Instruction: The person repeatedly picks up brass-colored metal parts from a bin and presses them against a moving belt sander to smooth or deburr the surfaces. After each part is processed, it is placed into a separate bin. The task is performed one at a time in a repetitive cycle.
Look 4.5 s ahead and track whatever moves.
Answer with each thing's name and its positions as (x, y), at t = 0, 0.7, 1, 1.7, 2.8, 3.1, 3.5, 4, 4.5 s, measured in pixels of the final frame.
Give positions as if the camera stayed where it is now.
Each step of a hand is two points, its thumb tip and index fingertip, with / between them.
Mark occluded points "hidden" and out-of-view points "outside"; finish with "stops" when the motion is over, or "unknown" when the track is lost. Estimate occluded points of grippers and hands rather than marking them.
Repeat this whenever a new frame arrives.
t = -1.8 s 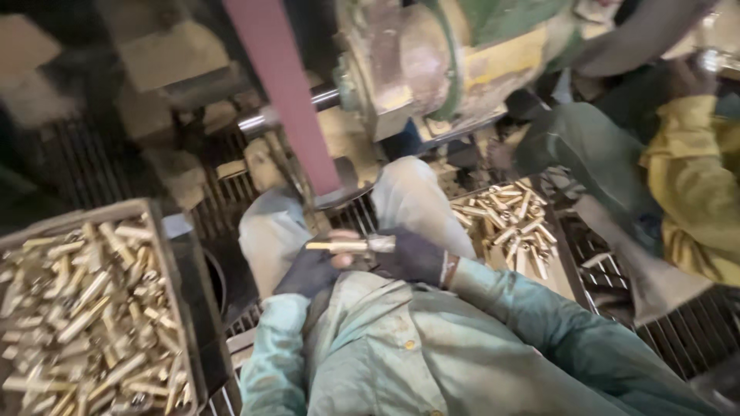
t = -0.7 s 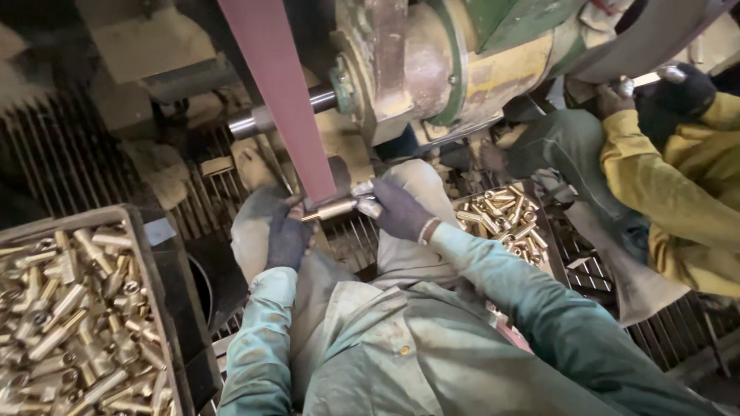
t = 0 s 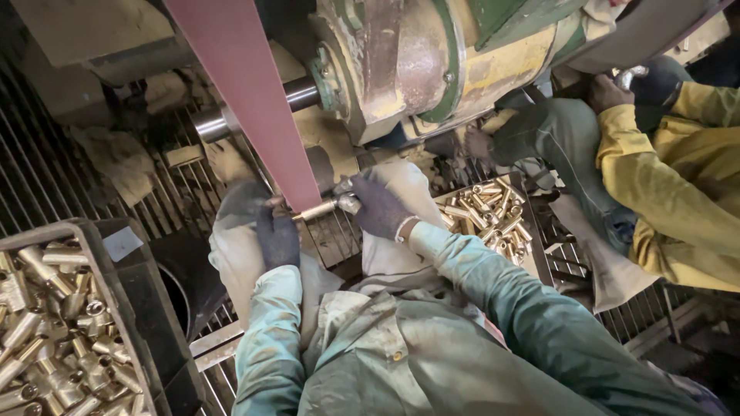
brass tee fitting: (317, 210) (317, 212) (317, 211) (309, 218) (303, 216) stops
left hand: (280, 213)/(282, 200) (284, 214)/(283, 202) (282, 210)/(284, 201) (278, 218)/(276, 213) (270, 217)/(268, 211) (269, 215)/(272, 214) (271, 216)/(271, 215) (267, 217)/(269, 211) (267, 212)/(273, 219)
right hand: (345, 202)/(345, 190) (346, 199)/(343, 181) (340, 190)/(344, 184) (340, 210)/(336, 197) (328, 195)/(332, 189) (327, 188)/(334, 182) (332, 201)/(331, 194) (328, 199)/(333, 191) (327, 190)/(334, 181)

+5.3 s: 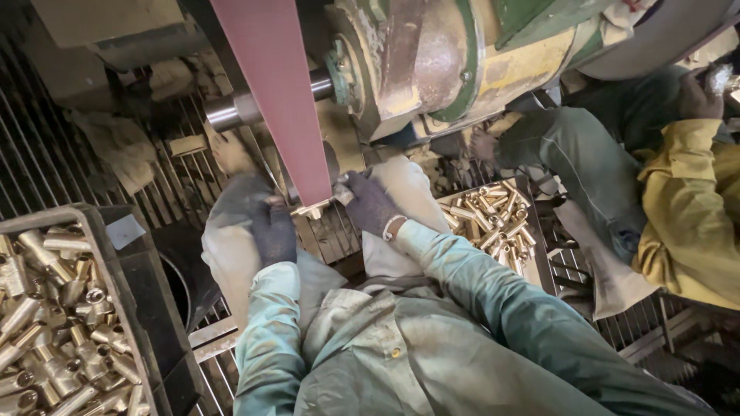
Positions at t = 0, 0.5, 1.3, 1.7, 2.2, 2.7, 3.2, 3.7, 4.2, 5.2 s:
brass tee fitting: (313, 207) (313, 200) (314, 201) (321, 203) (325, 217) (440, 226) (518, 233) hidden hidden hidden
brass tee fitting: (67, 244) (67, 244) (67, 244) (67, 244) (67, 244) (67, 244) (67, 244) (67, 244) (67, 244) (199, 331)
left hand: (277, 201)/(282, 205) (278, 197)/(283, 199) (282, 200)/(285, 196) (285, 198)/(286, 198) (291, 210)/(291, 208) (347, 222)/(347, 214) (332, 249)/(318, 232) (275, 253)/(263, 247) (103, 253)/(78, 253) (218, 322)/(194, 306)
right hand: (338, 189)/(342, 184) (343, 190)/(341, 182) (345, 187)/(344, 182) (347, 189)/(346, 184) (355, 216)/(350, 208) (464, 248)/(459, 259) (502, 243)/(498, 252) (487, 217)/(481, 215) (402, 223)/(390, 207) (353, 269)/(339, 255)

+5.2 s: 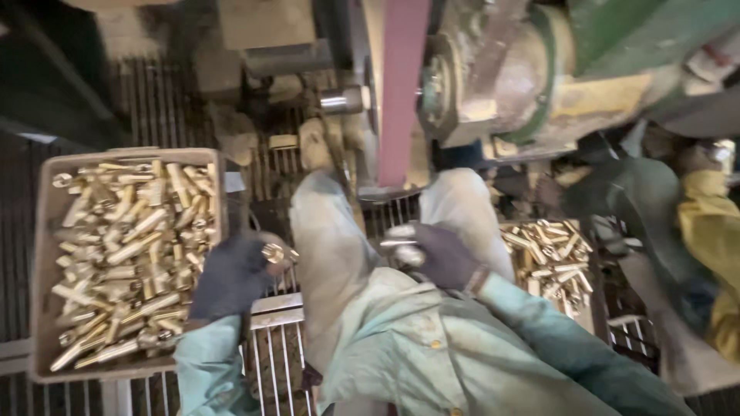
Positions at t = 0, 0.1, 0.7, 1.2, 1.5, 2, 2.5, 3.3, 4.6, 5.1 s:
brass tee fitting: (275, 253) (321, 270) (356, 272) (360, 267) (381, 249) (404, 203) (396, 197) (393, 198) (387, 196) (382, 199)
left hand: (284, 262)/(270, 244) (325, 275)/(316, 256) (354, 283)/(340, 256) (352, 275)/(336, 259) (340, 237)/(341, 235) (370, 196)/(375, 196) (363, 194)/(364, 193) (362, 195)/(363, 193) (356, 193)/(355, 193) (352, 198)/(352, 193)
right hand: (401, 253)/(392, 238) (381, 266)/(374, 249) (391, 276)/(384, 262) (374, 262)/(381, 261) (408, 250)/(407, 252) (430, 208)/(429, 197) (424, 200)/(421, 189) (420, 201)/(422, 189) (410, 196)/(414, 186) (409, 198)/(418, 182)

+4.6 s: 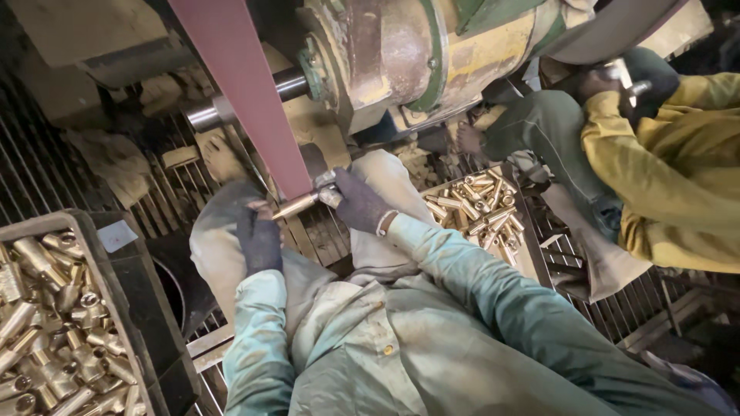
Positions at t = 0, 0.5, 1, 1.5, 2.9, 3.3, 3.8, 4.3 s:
brass tee fitting: (297, 206) (297, 209) (298, 210) (296, 208) (299, 210) (302, 221) (301, 216) (305, 202)
right hand: (325, 195)/(326, 182) (326, 195)/(331, 173) (322, 188)/(327, 183) (320, 184)/(321, 183) (320, 181)/(327, 180) (332, 210)/(326, 199) (331, 207)/(328, 194) (334, 194)/(331, 182)

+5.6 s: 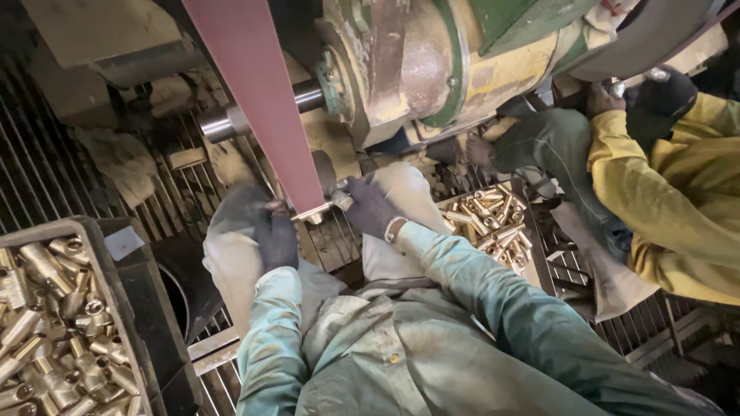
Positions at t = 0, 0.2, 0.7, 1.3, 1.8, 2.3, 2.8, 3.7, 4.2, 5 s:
brass tee fitting: (313, 211) (311, 211) (307, 215) (311, 219) (389, 249) (515, 231) hidden hidden hidden hidden
brass tee fitting: (45, 266) (45, 266) (45, 266) (45, 266) hidden hidden hidden (55, 265) (67, 304) (340, 266)
left hand: (280, 208)/(283, 206) (282, 207)/(285, 208) (276, 213)/(275, 209) (280, 219)/(281, 217) (338, 223)/(343, 218) (341, 258)/(333, 239) (342, 254)/(334, 243) (96, 276)/(74, 291) (81, 324)/(92, 331) (295, 269)/(298, 259)
right hand: (337, 194)/(339, 191) (336, 189)/(342, 194) (335, 203)/(336, 194) (337, 210)/(334, 205) (422, 265)/(420, 265) (518, 253)/(507, 261) (513, 242)/(502, 248) (390, 224)/(380, 208) (367, 241)/(352, 230) (370, 258)/(363, 246)

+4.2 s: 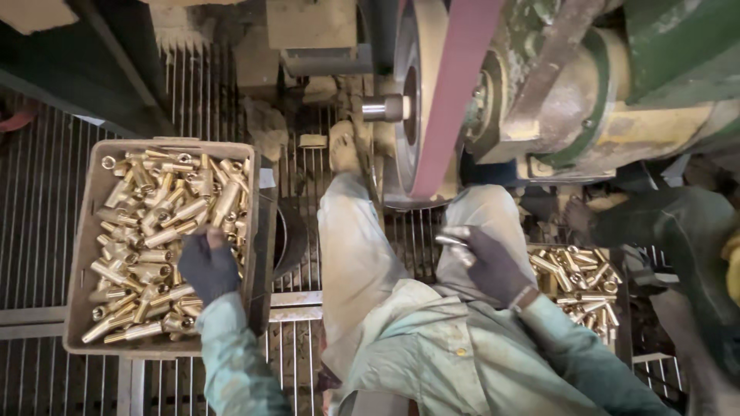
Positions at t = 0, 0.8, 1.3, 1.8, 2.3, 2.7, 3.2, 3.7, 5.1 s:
brass tee fitting: (225, 203) (424, 251) (428, 225) (418, 210) (417, 213) (418, 214) (417, 212) (414, 216) (406, 217)
left hand: (220, 226)/(221, 235) (388, 247)/(391, 241) (397, 212)/(401, 213) (388, 201)/(392, 200) (388, 203)/(392, 203) (390, 205)/(391, 202) (390, 198)/(392, 198) (389, 206)/(388, 204) (380, 207)/(381, 204)
right hand: (456, 248)/(446, 233) (456, 262)/(452, 250) (461, 231)/(459, 216) (448, 214)/(449, 202) (448, 216)/(446, 202) (447, 210)/(447, 201) (443, 200)/(443, 200) (445, 215)/(444, 205) (437, 206)/(440, 200)

